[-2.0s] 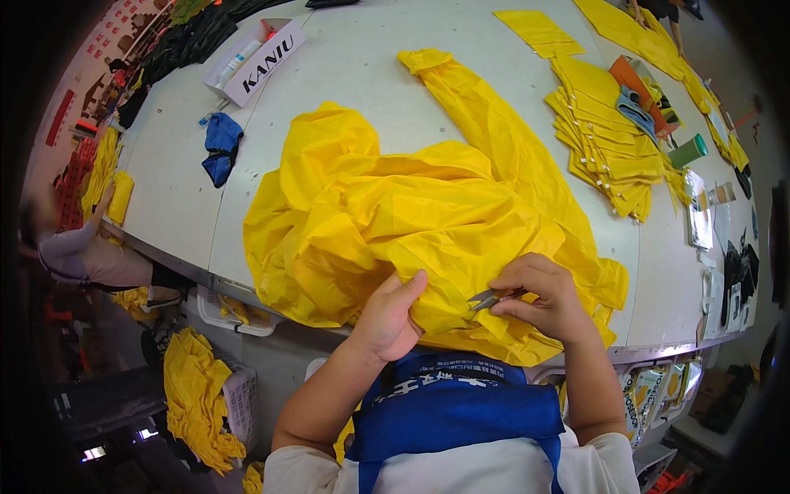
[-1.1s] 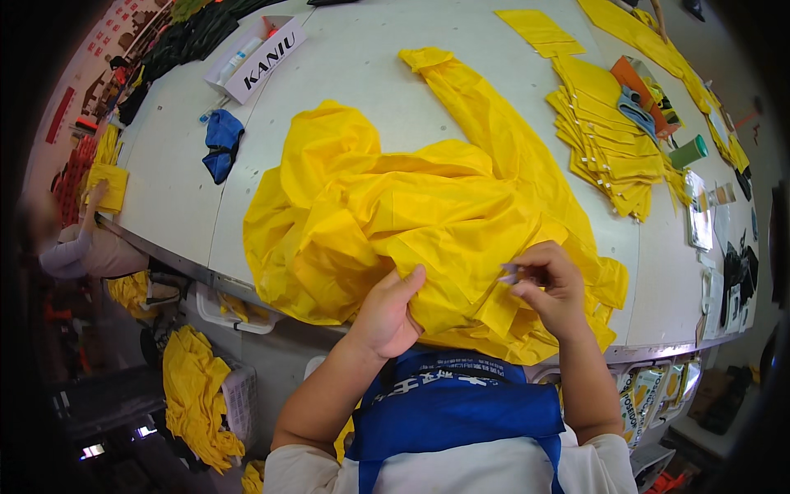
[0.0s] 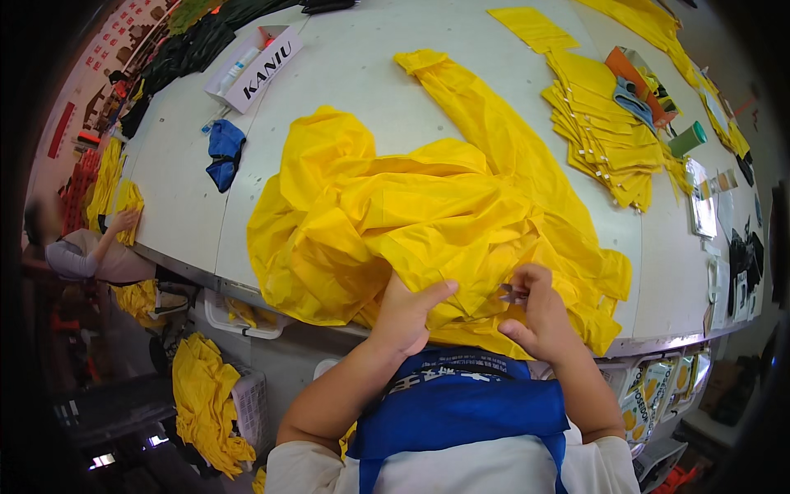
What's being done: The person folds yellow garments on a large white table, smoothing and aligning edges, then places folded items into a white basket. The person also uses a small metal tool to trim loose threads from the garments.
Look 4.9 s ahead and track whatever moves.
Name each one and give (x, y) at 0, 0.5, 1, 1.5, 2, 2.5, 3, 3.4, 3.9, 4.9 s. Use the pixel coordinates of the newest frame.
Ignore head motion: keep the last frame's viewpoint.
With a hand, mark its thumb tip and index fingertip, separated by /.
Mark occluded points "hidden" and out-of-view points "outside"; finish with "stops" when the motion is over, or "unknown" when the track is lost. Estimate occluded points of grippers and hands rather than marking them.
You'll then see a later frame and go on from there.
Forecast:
metal thread snips: (513, 294) (487, 307) (549, 258) (553, 292) (506, 335) (508, 274) (520, 272) (553, 246) (586, 181) (630, 227)
right hand: (501, 309)/(513, 278) (487, 323)/(500, 300) (521, 261)/(534, 243) (531, 283)/(535, 282) (482, 333)/(484, 326) (515, 287)/(514, 265) (519, 286)/(518, 269) (541, 261)/(546, 241) (582, 188)/(581, 179) (601, 45)/(600, 32)

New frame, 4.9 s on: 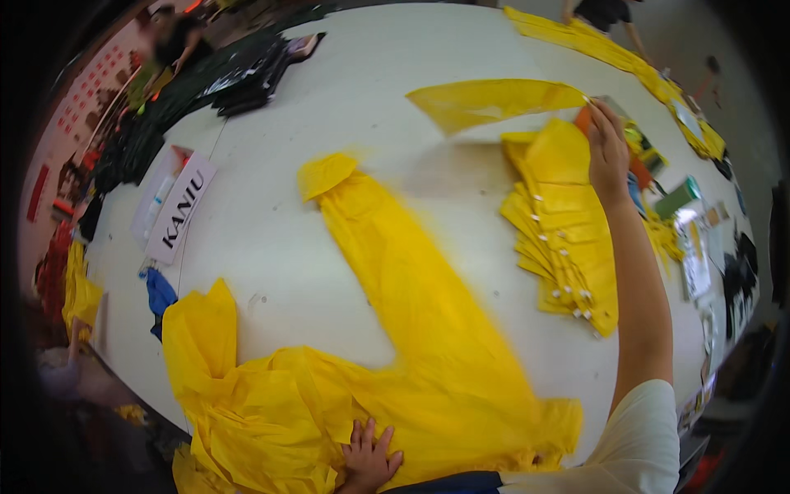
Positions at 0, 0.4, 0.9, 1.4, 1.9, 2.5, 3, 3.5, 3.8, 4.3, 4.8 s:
yellow rain jacket: (364, 395) (364, 395) (388, 394) (386, 408) (391, 411) (340, 398) (332, 393) (394, 328) outside (420, 64) (420, 64)
metal thread snips: (616, 349) (631, 355) (584, 424) (552, 457) (555, 458) (572, 486) hidden hidden hidden (581, 239) (405, 437)
flat yellow drawstring pouch: (494, 103) (619, 301) (627, 336) stops
left hand: (401, 453)/(388, 426) (424, 450)/(422, 426) (498, 468)/(502, 467) outside/(507, 493) (502, 478)/(503, 475) (472, 458)/(479, 453) outside/(337, 467) (290, 315)/(301, 291) outside (310, 295)/(301, 270) outside
right hand: (590, 132)/(588, 110) (626, 365)/(627, 354) (572, 426)/(569, 427) (537, 456)/(529, 460) (546, 456)/(537, 462) (545, 487)/(584, 458) (525, 467)/(530, 470) unknown

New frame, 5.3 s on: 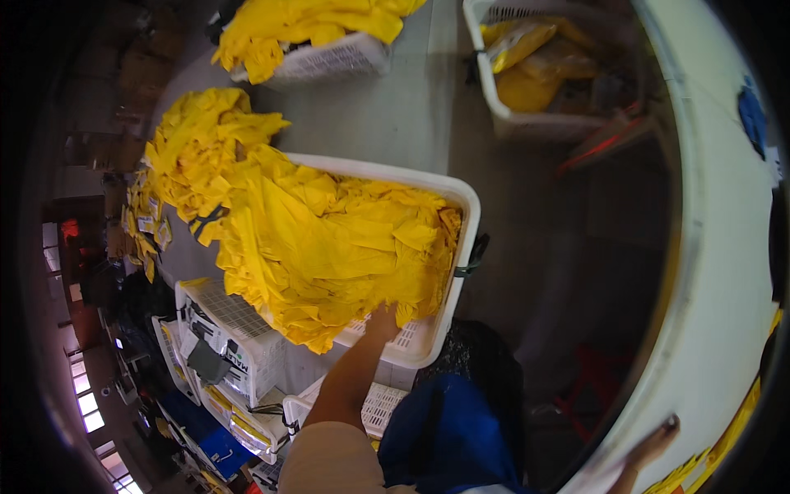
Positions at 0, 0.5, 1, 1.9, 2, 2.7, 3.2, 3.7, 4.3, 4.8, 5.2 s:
metal thread snips: (670, 424) hidden hidden hidden hidden hidden (641, 472) outside outside outside outside
yellow rain jacket with mesh lining: (333, 253) (334, 248) (262, 389) hidden hidden hidden hidden hidden hidden hidden (694, 472)
left hand: (399, 329)/(393, 299) (411, 259)/(405, 245) outside/(503, 472) (464, 319)/(467, 312) (476, 307)/(483, 297) unknown
right hand: (667, 426)/(677, 415) (656, 426)/(667, 417) (500, 406)/(479, 397) unknown

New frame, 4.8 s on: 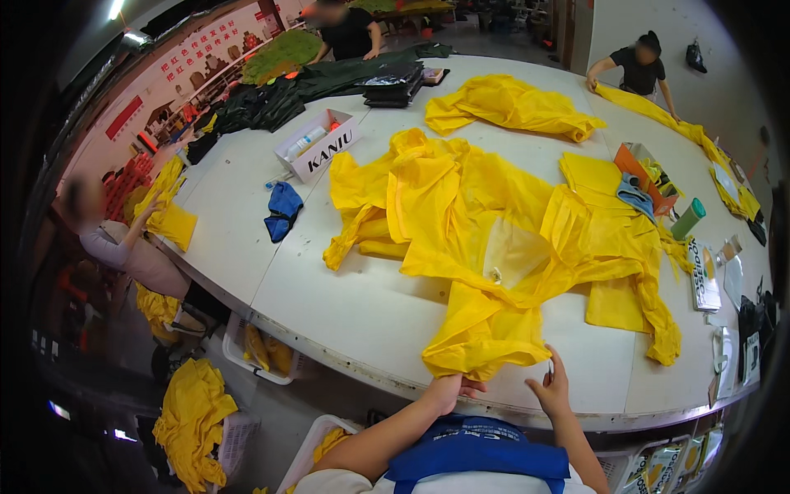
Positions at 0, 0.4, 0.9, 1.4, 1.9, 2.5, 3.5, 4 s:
metal thread snips: (551, 368) (600, 368) (599, 356) (617, 351) stops
yellow rain jacket with mesh lining: (488, 222) (504, 241) (505, 252) (508, 256) (507, 258) (500, 250) stops
left hand: (466, 361)/(479, 363) (446, 403)/(447, 390) (417, 360)/(413, 340) (452, 365)/(450, 358) (436, 353)/(433, 336) (469, 382)/(475, 360) (499, 354)/(508, 324) (494, 355)/(501, 340)
right hand: (539, 373)/(549, 349) (586, 370)/(583, 364) (601, 360)/(598, 353) (524, 407)/(530, 391) (521, 410)/(523, 399) (500, 299)/(507, 298) (516, 382)/(504, 366) (526, 369)/(529, 361)

